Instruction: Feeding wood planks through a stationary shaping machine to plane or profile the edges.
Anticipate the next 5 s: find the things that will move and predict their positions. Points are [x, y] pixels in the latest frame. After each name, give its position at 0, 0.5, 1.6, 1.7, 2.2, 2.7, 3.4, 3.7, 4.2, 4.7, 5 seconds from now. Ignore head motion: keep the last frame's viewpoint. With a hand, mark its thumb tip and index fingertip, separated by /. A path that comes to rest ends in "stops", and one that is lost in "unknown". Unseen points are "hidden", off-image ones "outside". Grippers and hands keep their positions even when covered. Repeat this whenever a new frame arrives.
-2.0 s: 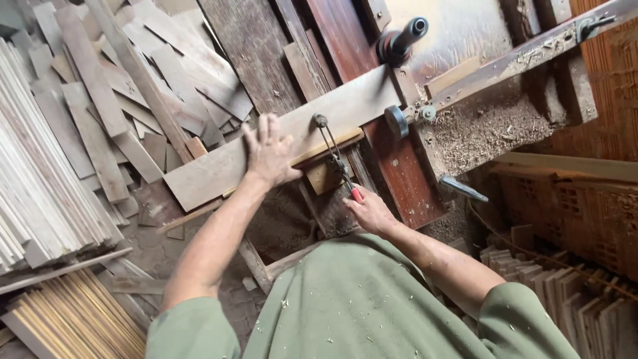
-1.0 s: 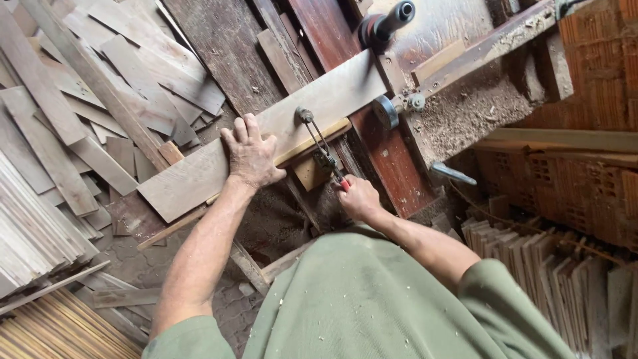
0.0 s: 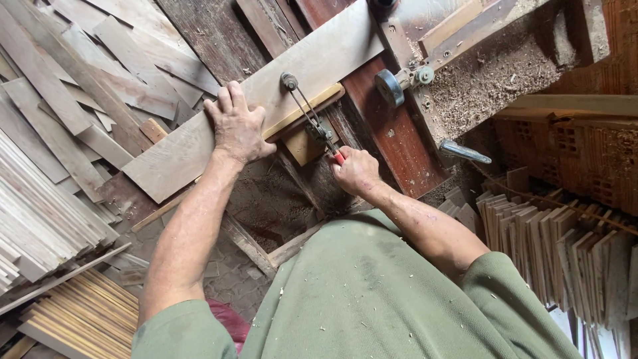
pale wooden plank with a knot: [259, 102] [262, 98] [246, 97] [248, 100] [248, 91] [246, 82] [215, 35] outside outside [128, 52] [110, 160]
dark red wooden sliding jig: [266, 133] [266, 133] [266, 133] [266, 133] [252, 123] [253, 113] [226, 67] [203, 17] [176, 17] [235, 115] [269, 153]
red-handled toggle clamp: [319, 131] [324, 124] [311, 128] [313, 130] [308, 127] [303, 119] [279, 74] [253, 18] [258, 8] [310, 123] [333, 164]
left hand: [271, 145]/[250, 126] [251, 158]/[207, 132] [251, 164]/[217, 115] [268, 144]/[241, 104] [263, 134]/[245, 116] [261, 130]/[247, 100] [237, 82]/[215, 59] [212, 26]/[180, 9] outside [127, 74]/[111, 83] [152, 219]/[153, 217]
right hand: [330, 157]/[341, 166] [333, 156]/[340, 156] [320, 158]/[331, 160] [318, 157]/[330, 161] [317, 154]/[329, 159] [312, 146]/[325, 151] [292, 103]/[300, 108] [265, 42]/[277, 45] [273, 31]/[272, 57] [336, 153]/[336, 171] [355, 196]/[350, 202]

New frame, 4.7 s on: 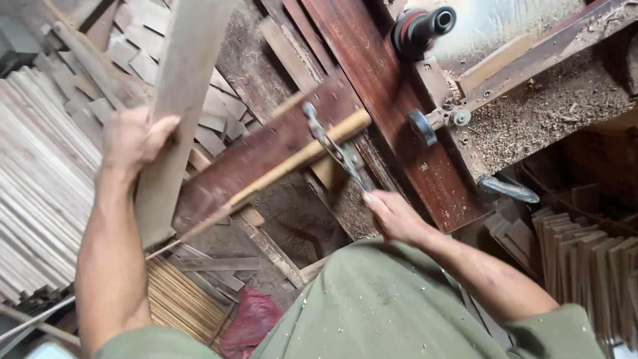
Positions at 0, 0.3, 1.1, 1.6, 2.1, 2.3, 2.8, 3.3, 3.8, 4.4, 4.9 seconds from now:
pale wooden plank with a knot: [181, 100] [160, 206] outside [489, 245] [474, 233] [479, 223] [451, 195] [444, 170] [439, 141] [435, 132] [450, 143]
dark red wooden sliding jig: [271, 155] [302, 188] [301, 211] stops
red-handled toggle clamp: [344, 160] [365, 199] [392, 204] stops
left hand: [180, 120]/[167, 126] [192, 258]/[194, 251] outside [499, 337]/[501, 334] [482, 249]/[480, 265] [496, 221]/[491, 227] [419, 100]/[375, 106] [401, 70]/[349, 74] [393, 40]/[346, 45] [396, 35]/[356, 39] [415, 78]/[384, 76]
right hand: [367, 196]/[367, 211] [384, 238]/[380, 241] [471, 309]/[474, 292] [506, 319]/[499, 307] [512, 291]/[505, 295] [515, 266]/[507, 269] [490, 261]/[477, 256] [508, 249]/[496, 233] [516, 231]/[508, 214] [499, 220]/[486, 211] [479, 248]/[493, 238]

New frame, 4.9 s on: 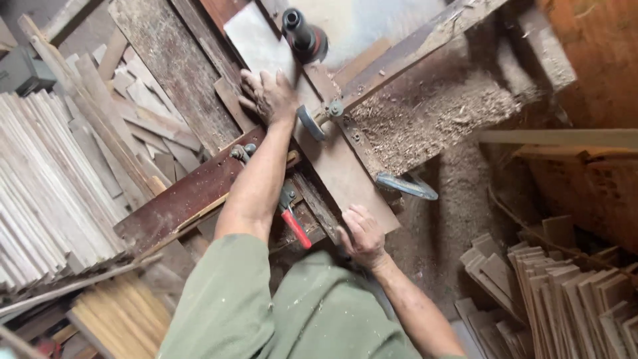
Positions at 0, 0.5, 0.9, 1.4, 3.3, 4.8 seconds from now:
pale wooden plank with a knot: [307, 122] [268, 74] [244, 40] [220, 29] outside [134, 261]
left hand: [279, 69]/[262, 71] [239, 21]/[231, 27] [221, 2]/[206, 4] [231, 24]/[227, 27] unknown
right hand: [337, 224]/[344, 210] [299, 173]/[294, 162] [275, 139]/[267, 129] [231, 157]/[230, 123] [152, 30]/outside [101, 260]/[113, 246]

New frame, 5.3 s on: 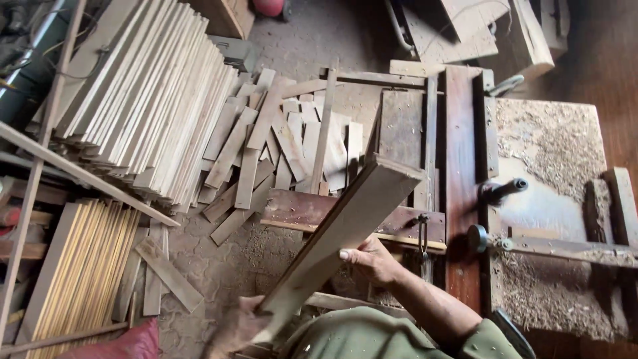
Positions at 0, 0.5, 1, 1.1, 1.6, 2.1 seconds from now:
pale wooden plank with a knot: [334, 244] [293, 265] [298, 271] [299, 273] [298, 278] [303, 268]
left hand: [272, 317]/[275, 318] [257, 295]/[262, 292] [260, 284]/[262, 286] [260, 281]/[262, 286] [271, 281]/[263, 285] [268, 277]/[262, 280]
right hand: [344, 253]/[336, 244] [307, 264]/[295, 253] [311, 269]/[297, 258] [311, 272]/[296, 259] [320, 272]/[302, 270] [333, 261]/[313, 252]

